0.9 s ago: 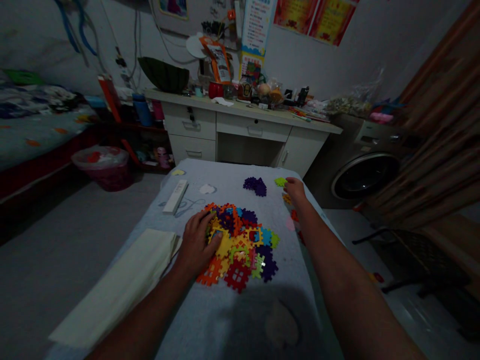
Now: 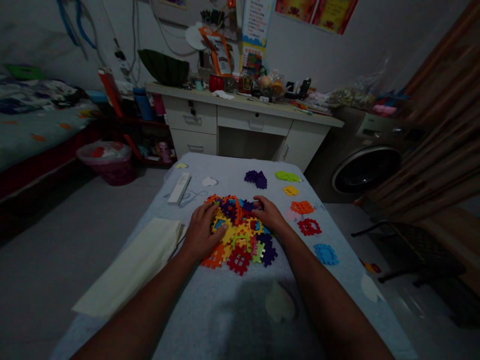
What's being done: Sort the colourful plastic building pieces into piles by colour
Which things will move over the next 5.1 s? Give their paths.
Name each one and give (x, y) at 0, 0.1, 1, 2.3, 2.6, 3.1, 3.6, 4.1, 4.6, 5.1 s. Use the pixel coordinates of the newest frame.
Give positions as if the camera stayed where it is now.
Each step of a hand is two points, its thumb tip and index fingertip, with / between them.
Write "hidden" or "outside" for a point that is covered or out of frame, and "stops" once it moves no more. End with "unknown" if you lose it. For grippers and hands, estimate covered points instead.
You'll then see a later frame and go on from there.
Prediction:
purple plastic tile: (251, 207) (251, 207) (256, 191) (253, 180) (253, 180) (253, 180) (253, 180) hidden hidden hidden
purple plastic tile: hidden hidden (247, 206) (247, 206) (247, 205) (249, 205) (255, 201) (256, 190) (254, 183) (253, 183)
right hand: (253, 212)/(251, 199) (254, 212)/(252, 201) (263, 191)/(261, 188) (252, 200)/(250, 197) (247, 207)/(245, 203) (254, 203)/(254, 198) (260, 201)/(253, 200) (263, 191)/(256, 186) (260, 188)/(259, 183) (262, 186)/(260, 181)

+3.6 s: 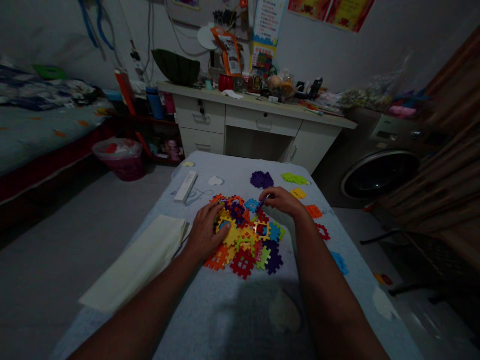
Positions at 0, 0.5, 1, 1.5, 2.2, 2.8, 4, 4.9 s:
purple plastic tile: (262, 203) (262, 191) (260, 184) stops
blue plastic window tile: (252, 205) (252, 205) (252, 205) (252, 205) (254, 204) (280, 208) (335, 267) (337, 269)
right hand: (266, 203)/(259, 202) (270, 193)/(263, 188) (267, 190)/(266, 184) (269, 188)/(267, 183) (257, 207)/(256, 200) (283, 205)/(280, 201) (336, 261)/(327, 252) (275, 237)/(272, 221)

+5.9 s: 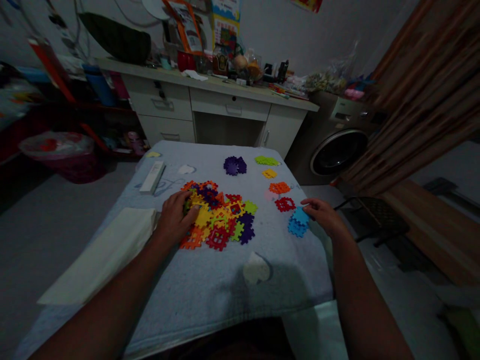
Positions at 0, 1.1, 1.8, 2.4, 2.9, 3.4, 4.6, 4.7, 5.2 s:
yellow plastic square frame: (235, 209) (236, 207) (243, 198) (263, 178) (267, 175) (271, 173) stops
red plastic tile: (234, 200) (234, 200) (234, 200) (234, 200) (234, 200) (234, 200) (233, 199) (235, 196) (287, 194)
right hand: (303, 208)/(300, 205) (239, 206)/(235, 205) (247, 197)/(247, 194) (269, 175)/(268, 176) unknown

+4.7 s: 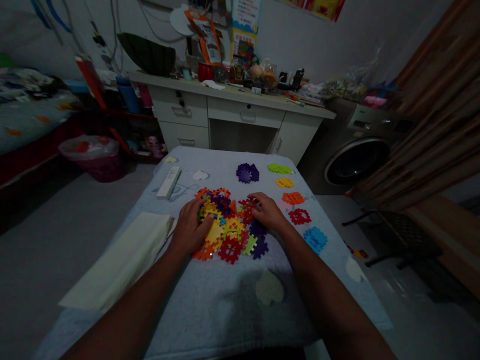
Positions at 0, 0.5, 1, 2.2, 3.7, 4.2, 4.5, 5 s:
red plastic tile: (248, 206) (303, 206) (300, 215) stops
orange plastic tile: hidden (247, 211) (247, 211) (247, 211) (245, 211) (252, 206) (276, 194) (289, 198)
right hand: (254, 211)/(246, 198) (306, 208)/(304, 201) (309, 219)/(304, 212) (315, 229)/(314, 236) (258, 213)/(249, 209) (261, 207)/(257, 209) (285, 194)/(281, 194) (298, 198)/(295, 196)

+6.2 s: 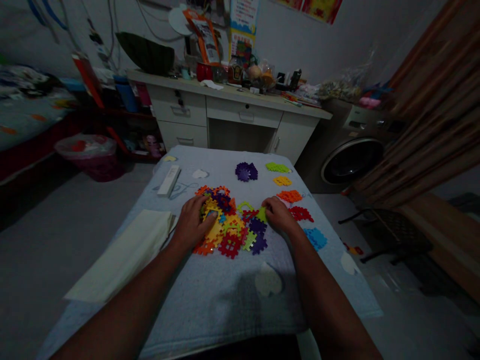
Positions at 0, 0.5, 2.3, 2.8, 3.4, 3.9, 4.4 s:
lime green plastic square tile: (263, 213) (262, 202) hidden (278, 166) (278, 166) hidden hidden
lime green plastic frame: (245, 209) (245, 209) (245, 209) (245, 209) (247, 202) (278, 168) (278, 167)
right hand: (269, 212)/(261, 208) (271, 203)/(269, 201) unknown

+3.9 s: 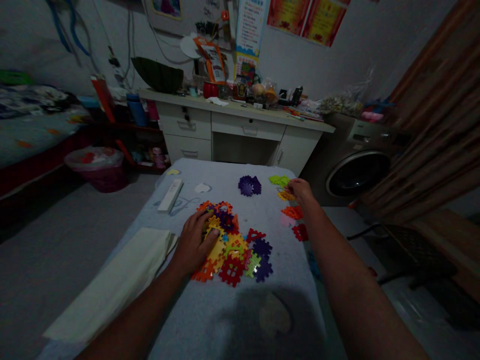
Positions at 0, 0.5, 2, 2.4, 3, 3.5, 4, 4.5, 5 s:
orange plastic frame: hidden hidden (218, 208) (231, 210) (263, 206) (299, 206) (297, 212) stops
left hand: (215, 230)/(213, 215) (216, 230)/(213, 215) (214, 228)/(210, 213) (218, 232)/(217, 216) (217, 231)/(215, 216) (214, 229)/(213, 216) (213, 227)/(215, 222) (209, 224)/(212, 223) (206, 224)/(210, 219)
right hand: (287, 185)/(291, 182) (289, 181)/(292, 178) (223, 209)/(217, 211) (237, 210)/(233, 210) (265, 200)/(262, 200) (306, 205)/(303, 203) (313, 206)/(307, 201) (252, 210)/(247, 206) (245, 220)/(240, 217)

